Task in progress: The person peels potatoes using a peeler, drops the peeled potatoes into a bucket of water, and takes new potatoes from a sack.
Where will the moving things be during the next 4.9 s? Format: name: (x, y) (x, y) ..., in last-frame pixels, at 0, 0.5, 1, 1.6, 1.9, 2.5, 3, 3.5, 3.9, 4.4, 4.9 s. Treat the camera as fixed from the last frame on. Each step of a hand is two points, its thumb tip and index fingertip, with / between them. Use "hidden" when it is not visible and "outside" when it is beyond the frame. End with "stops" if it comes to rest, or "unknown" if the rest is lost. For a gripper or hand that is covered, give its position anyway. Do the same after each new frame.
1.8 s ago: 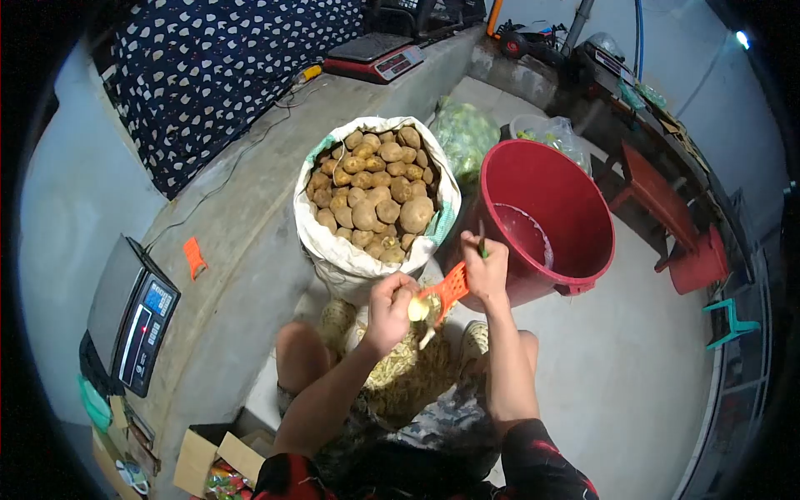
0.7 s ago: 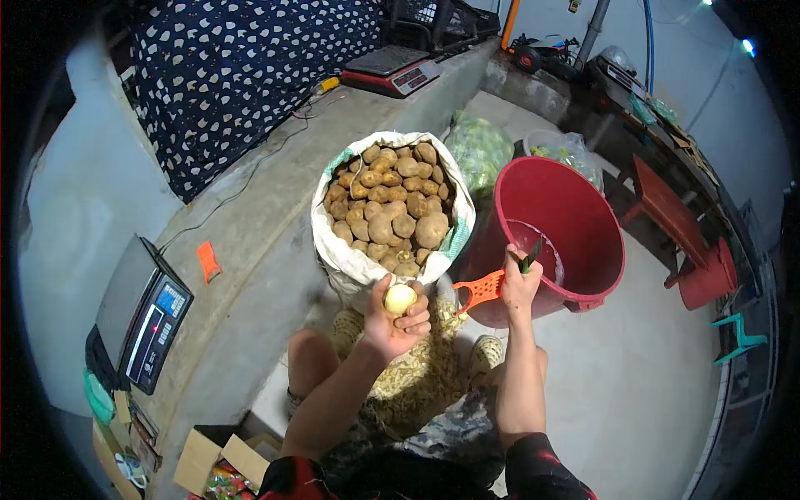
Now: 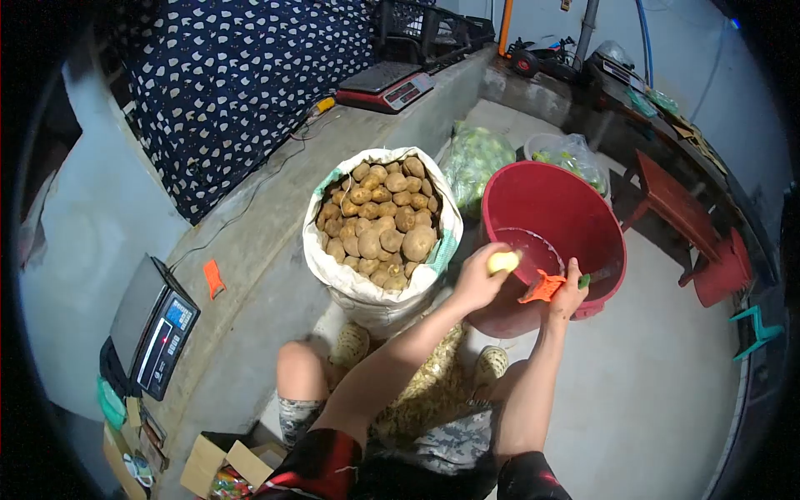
orange peeler: (545, 287) (579, 293) (558, 290) (471, 303) (422, 315) (423, 315) (433, 308) (456, 291) (434, 307) (412, 322) (424, 317)
green-handled knife: (592, 278) (621, 285) (603, 275) (514, 266) (450, 282) (440, 279) (455, 276) (486, 259) (462, 273) (429, 293) (438, 283)
small oval potato: hidden hidden hidden (400, 285) (402, 329) (406, 333) (404, 333) (396, 338) (385, 320) (387, 322) (398, 334)
left hand: (504, 270)/(504, 251) (512, 256)/(514, 248) (414, 219)/(408, 204) (387, 280)/(406, 271) (393, 306)/(403, 304) (396, 310)/(405, 311) (411, 344)/(405, 319) (406, 342)/(402, 322) (376, 301)/(384, 304) (388, 314)/(389, 309) (400, 329)/(400, 318)
right hand: (575, 258)/(568, 279) (603, 265)/(599, 281) (586, 259)/(580, 274) (491, 259)/(490, 284) (438, 272)/(447, 291) (438, 276)/(441, 280) (458, 269)/(460, 273) (471, 261)/(472, 268) (451, 264)/(457, 289) (433, 278)/(437, 284) (443, 276)/(442, 272)

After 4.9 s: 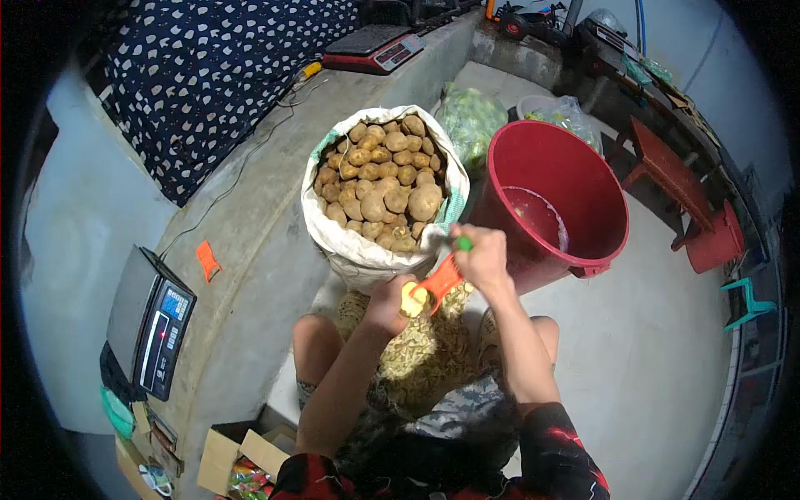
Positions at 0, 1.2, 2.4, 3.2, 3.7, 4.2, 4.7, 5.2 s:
orange peeler: (442, 279) (471, 252) (468, 248) (457, 266) (478, 253) (459, 272) (476, 256) (465, 265)
green-handled knife: (455, 242) (502, 216) (507, 209) (478, 225) (499, 215) (479, 222) (493, 212) (490, 218)
small oval potato: (412, 299) (413, 305) (408, 258) (426, 274) (435, 294) (437, 291) (427, 293) (430, 286)
left hand: (414, 293)/(413, 282) (412, 276)/(419, 284) (396, 253)/(409, 241) (428, 288)/(418, 257) (437, 316)/(437, 274) (434, 311)/(434, 273) (428, 316)/(433, 279) (427, 308)/(429, 270)
right hand: (460, 235)/(458, 231) (487, 219)/(489, 225) (486, 207)/(486, 232) (467, 218)/(473, 236) (483, 210)/(490, 233) (474, 218)/(481, 235) (475, 215)/(481, 235) (482, 212)/(489, 234)

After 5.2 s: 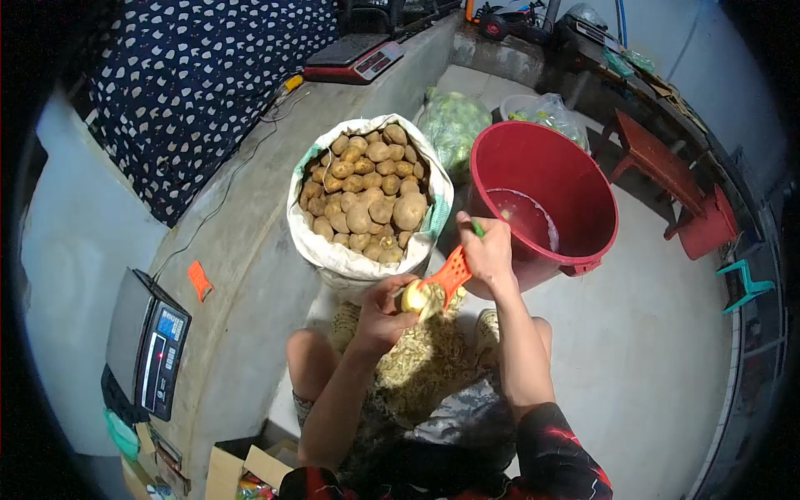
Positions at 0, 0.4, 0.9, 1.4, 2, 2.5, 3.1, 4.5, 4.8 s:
green-handled knife: (474, 224) (482, 218) (470, 229) (484, 216) (476, 217) (479, 224) (492, 215) (479, 225) (480, 222)

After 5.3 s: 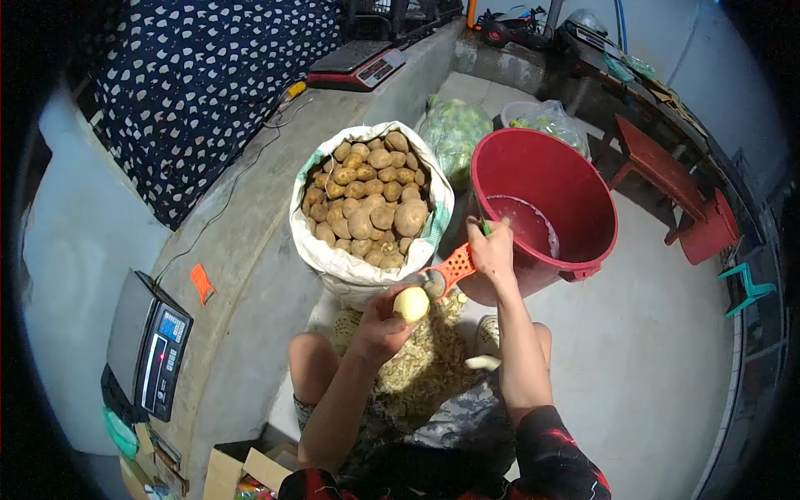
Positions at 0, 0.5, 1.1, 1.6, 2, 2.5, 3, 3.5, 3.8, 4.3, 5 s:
orange peeler: (458, 265) (449, 288) (466, 263) (460, 261) (458, 285) (467, 269) (456, 268) (454, 281) (453, 280) (461, 265) (465, 280)
green-handled knife: (484, 221) (479, 235) (499, 214) (494, 218) (479, 231) (492, 220) (490, 223) (482, 231) (480, 232) (504, 222) (488, 226)
small oval potato: (411, 305) (413, 303) (403, 285) (408, 303) (416, 309) (417, 310) (411, 301) (406, 303) (409, 304) (409, 304) (422, 311)
left hand: (406, 325)/(411, 283) (410, 320)/(413, 286) (398, 300)/(404, 275) (412, 317)/(408, 288) (423, 323)/(418, 293) (422, 325)/(421, 296) (409, 313)/(409, 289) (414, 314)/(409, 290) (411, 313)/(408, 291) (406, 312)/(407, 290) (429, 327)/(423, 298)

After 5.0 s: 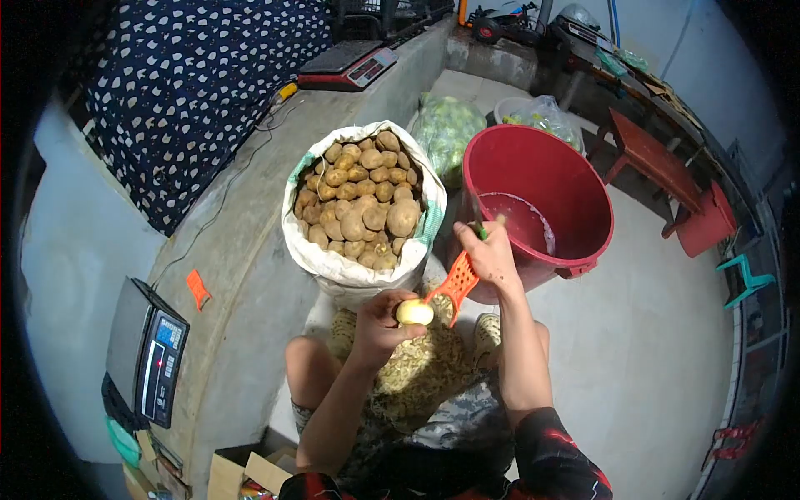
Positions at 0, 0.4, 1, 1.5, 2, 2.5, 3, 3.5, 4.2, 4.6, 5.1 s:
orange peeler: (459, 280) (447, 286) (465, 265) (513, 254) (558, 255) (523, 257) (471, 270) (475, 271) (478, 276) (465, 280) (444, 277)
green-handled knife: (480, 225) (472, 233) (504, 215) (559, 219) (600, 228) (566, 222) (502, 220) (508, 223) (509, 231) (494, 230) (474, 231)
small oval potato: (415, 312) (414, 312) (399, 300) (434, 285) (515, 224) hidden hidden hidden hidden hidden hidden
round potato: hidden hidden hidden hidden hidden hidden hidden hidden (388, 257) (395, 273) (410, 292)
left hand: (422, 329)/(415, 300) (415, 325)/(414, 298) (375, 294)/(399, 287) (420, 272)/(441, 277) (521, 232)/(517, 216) (445, 260)/(440, 241) (404, 310)/(397, 278) (397, 280)/(385, 258) (385, 258)/(384, 248) (388, 287)/(387, 262) (411, 306)/(403, 275)
right hand: (459, 229)/(471, 250) (456, 225)/(466, 250) (479, 214)/(484, 240) (535, 211)/(534, 233) (575, 216)/(576, 231) (547, 213)/(546, 238) (483, 221)/(491, 245) (487, 223)/(497, 248) (492, 229)/(501, 248) (473, 230)/(483, 255) (454, 230)/(461, 256)

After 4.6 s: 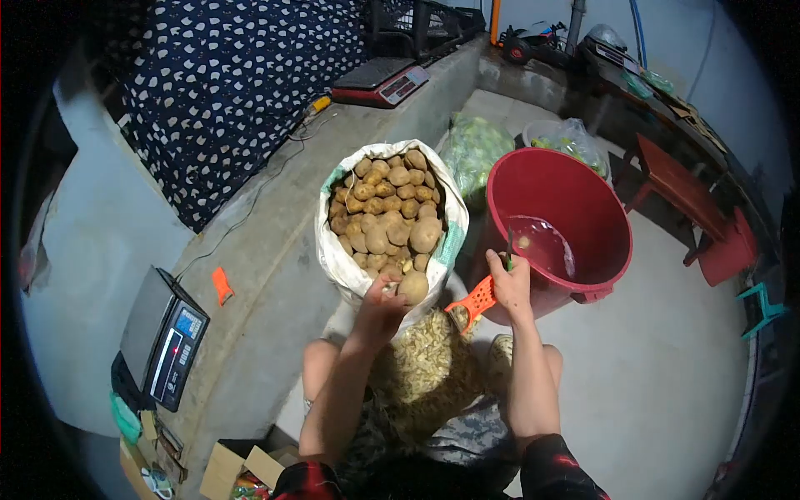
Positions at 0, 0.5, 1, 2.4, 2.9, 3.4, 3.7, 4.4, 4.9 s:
orange peeler: (479, 299) (459, 295) (452, 298) (472, 281) (469, 296) (435, 347) (431, 341) (469, 294) (449, 305)
green-handled knife: (510, 252) (492, 252) (479, 255) (507, 241) (506, 244) (423, 313) (417, 312) (496, 242) (478, 259)
round potato: (412, 287) (425, 307) (427, 312) (422, 316) (420, 311) (395, 299) (395, 303) (412, 311) (414, 315)
left hand: (404, 300)/(406, 276) (424, 320)/(420, 290) (428, 331)/(426, 297) (417, 332)/(424, 299) (422, 329)/(419, 295) (406, 319)/(389, 284) (403, 321)/(388, 286) (416, 333)/(412, 293) (417, 335)/(414, 297)
right hand: (490, 251)/(498, 276) (472, 250)/(478, 276) (466, 248)/(474, 271) (487, 240)/(491, 262) (482, 239)/(488, 269) (428, 304)/(438, 305) (430, 300)/(437, 297) (469, 244)/(475, 271) (464, 251)/(470, 270)

